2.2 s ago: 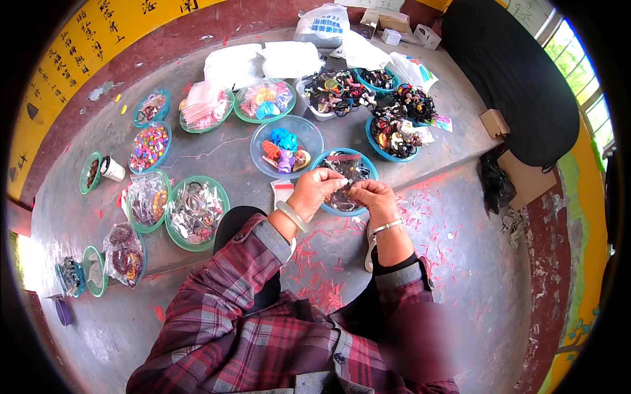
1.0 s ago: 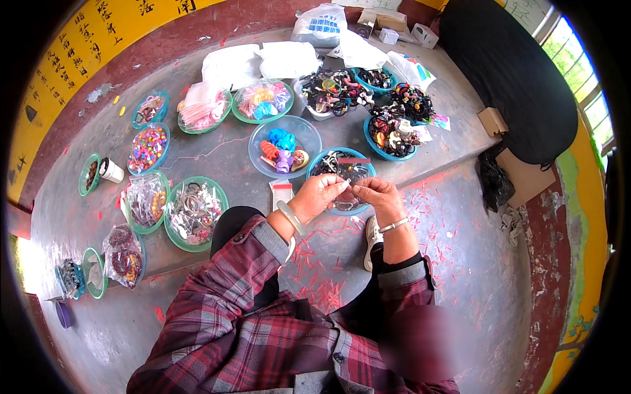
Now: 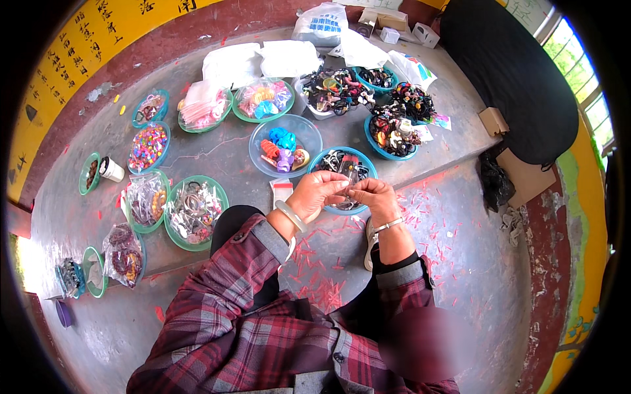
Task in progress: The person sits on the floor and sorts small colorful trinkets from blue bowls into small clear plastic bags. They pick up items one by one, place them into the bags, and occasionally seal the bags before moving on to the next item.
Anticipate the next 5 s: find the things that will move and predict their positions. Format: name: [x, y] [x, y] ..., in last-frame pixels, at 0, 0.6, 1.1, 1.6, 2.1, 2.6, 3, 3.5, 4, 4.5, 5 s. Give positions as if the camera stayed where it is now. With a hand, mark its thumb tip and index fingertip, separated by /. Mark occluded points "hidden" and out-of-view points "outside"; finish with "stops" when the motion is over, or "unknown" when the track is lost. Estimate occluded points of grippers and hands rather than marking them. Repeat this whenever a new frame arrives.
small clear plastic bag: [348, 182] [352, 182] [354, 188] [348, 190] [342, 186] [337, 179] [336, 178] [340, 173] [339, 166] [342, 175] [344, 182]
hair tie with orange slice charm: hidden hidden hidden hidden hidden hidden hidden hidden hidden [393, 140] [372, 156]
left hand: [341, 181]/[347, 179] [339, 180]/[345, 180] [345, 193]/[348, 190] [346, 191]/[352, 186] [341, 184]/[344, 178] [335, 176]/[337, 171] [322, 158]/[325, 156] [320, 158]/[325, 161] [323, 160]/[326, 161] [326, 165]/[330, 166] [335, 170]/[338, 176]
right hand: [352, 191]/[354, 190] [363, 184]/[367, 174] [359, 192]/[358, 181] [354, 193]/[353, 189] [346, 195]/[345, 194] [341, 198]/[339, 192] [353, 184]/[351, 169] [379, 160]/[386, 152] [379, 138]/[385, 139] [401, 142]/[396, 144] [382, 164]/[380, 164]

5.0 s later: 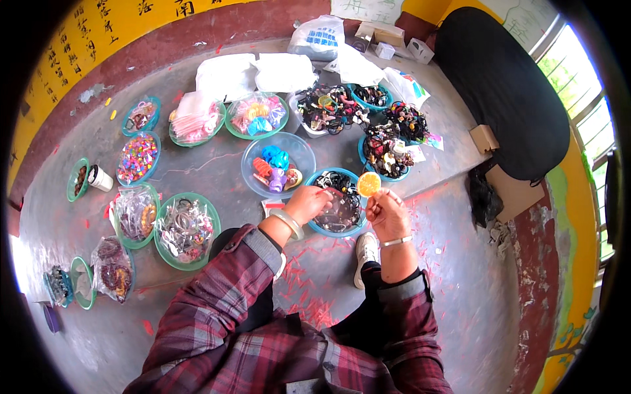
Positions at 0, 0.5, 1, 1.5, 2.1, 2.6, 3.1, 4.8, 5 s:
small clear plastic bag: [338, 207] [337, 216] [342, 217] [343, 220] [346, 222] [347, 222] [345, 217] [354, 212] [354, 213]
hair tie with orange slice charm: [369, 184] [341, 202] [349, 206] [348, 213] [350, 217] [349, 222] [342, 224] [350, 223] [351, 224]
thin red peel-off strip: hidden hidden hidden hidden hidden hidden [353, 206] [365, 194] [364, 195]
left hand: [329, 195]/[332, 200] [339, 211]/[342, 208] [337, 206]/[342, 208] [338, 211]/[342, 214] [343, 215]/[354, 213] [344, 215]/[357, 214] [343, 205]/[357, 206] [349, 200]/[355, 203] [352, 200]/[360, 201]
right hand: [379, 192]/[377, 192] [356, 211]/[355, 205] [364, 211]/[364, 206] [363, 217]/[362, 215] [367, 218]/[363, 215] [365, 216]/[364, 214] [368, 212]/[369, 200] [366, 203]/[364, 200] [365, 204]/[362, 202]

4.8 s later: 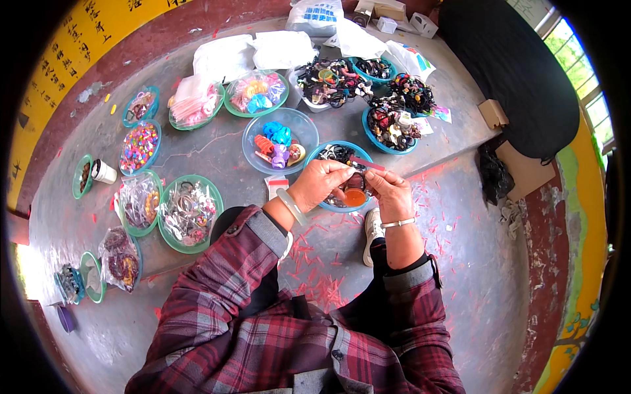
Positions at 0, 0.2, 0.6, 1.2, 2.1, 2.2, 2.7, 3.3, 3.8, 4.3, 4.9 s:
thin red peel-off strip: [368, 164] [367, 166] [361, 165] [359, 162] [358, 169] [359, 169] [357, 169] [355, 175] hidden hidden hidden
left hand: [351, 171]/[358, 175] [353, 170]/[363, 172] [349, 170]/[357, 170] [344, 165]/[354, 165] [348, 169]/[361, 170] [348, 169]/[362, 170] [349, 171]/[358, 173] [351, 178]/[359, 178] [353, 188]/[360, 185] stops
right hand: [369, 174]/[367, 171] [368, 175]/[365, 173] [365, 176]/[363, 172] [369, 173]/[367, 169] [375, 170]/[370, 171] [376, 170]/[371, 171] [367, 176]/[369, 171] [363, 180]/[363, 176] [358, 186]/[361, 184] stops

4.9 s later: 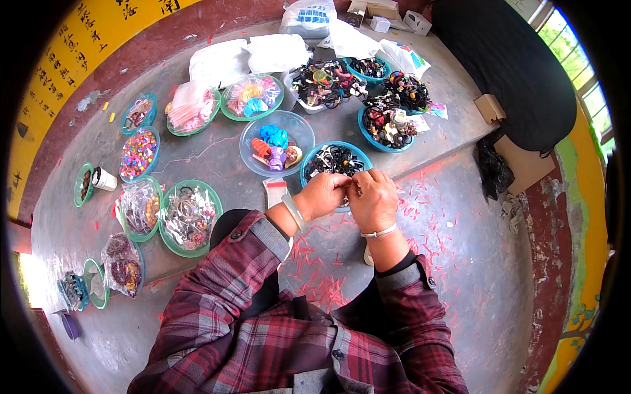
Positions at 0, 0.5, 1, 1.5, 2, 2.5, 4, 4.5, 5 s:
left hand: [350, 189]/[356, 185] [348, 182]/[353, 182] [348, 183]/[353, 182] [350, 183]/[355, 181] [349, 179]/[356, 180] [343, 168]/[354, 172] [340, 168]/[348, 174] [341, 169]/[349, 176] [344, 169]/[353, 176]
right hand: [357, 183]/[359, 182] [360, 182]/[358, 175] [356, 183]/[357, 179] [358, 180]/[360, 179] [360, 178]/[362, 176] [375, 171]/[375, 168] [451, 212]/[452, 204] [445, 206]/[462, 200] [411, 181]/[410, 173]

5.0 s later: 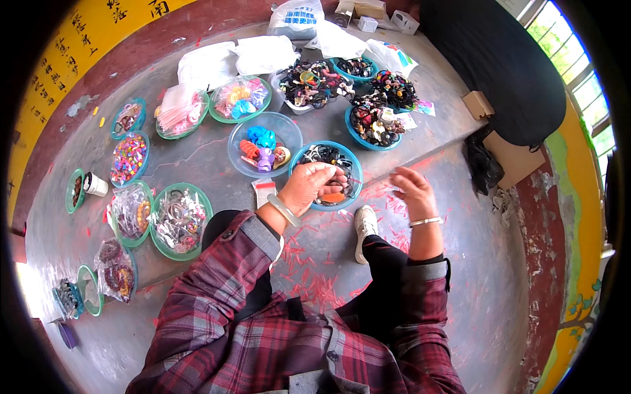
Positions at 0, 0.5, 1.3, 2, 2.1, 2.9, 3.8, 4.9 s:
hair tie with orange slice charm: [333, 196] [336, 197] [342, 207] [343, 207] [343, 207] [341, 201] [345, 198] [344, 204]
left hand: [332, 168]/[342, 174] [334, 172]/[345, 174] [339, 179]/[348, 178] [334, 179]/[344, 176] [333, 179]/[343, 176] [337, 174]/[345, 165] [337, 172]/[347, 165] [343, 180]/[347, 182]
right hand: [400, 178]/[399, 170] [357, 187]/[356, 182] [360, 186]/[359, 178] [363, 186]/[359, 181] [363, 186]/[359, 182] [366, 182]/[362, 173] [361, 184]/[361, 180] [357, 185]/[359, 183]

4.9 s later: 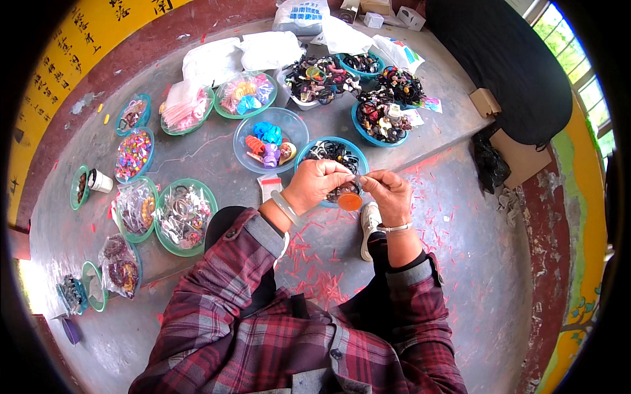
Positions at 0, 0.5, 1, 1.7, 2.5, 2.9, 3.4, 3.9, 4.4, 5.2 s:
small clear plastic bag: [349, 193] [350, 191] [352, 189] [351, 194] [329, 176] [180, 193] [194, 227] hidden hidden hidden
hair tie with orange slice charm: [349, 201] [350, 198] [353, 198] [351, 202] [330, 180] [186, 196] [197, 230] hidden hidden hidden
left hand: [349, 177]/[352, 178] [345, 171]/[349, 174] [344, 163]/[353, 170] [350, 179]/[355, 182] [315, 161]/[321, 162] [164, 191]/[169, 186] [183, 220]/[184, 217] [161, 177]/[168, 173] [281, 149]/[291, 154] [276, 201]/[268, 204]
right hand: [362, 181]/[364, 179] [366, 178]/[367, 178] [375, 171]/[370, 174] [359, 182]/[358, 180] [381, 168]/[379, 175] [368, 172]/[367, 178] [354, 180]/[356, 185] [350, 181]/[351, 186] [354, 169]/[352, 177] [350, 178]/[348, 185]

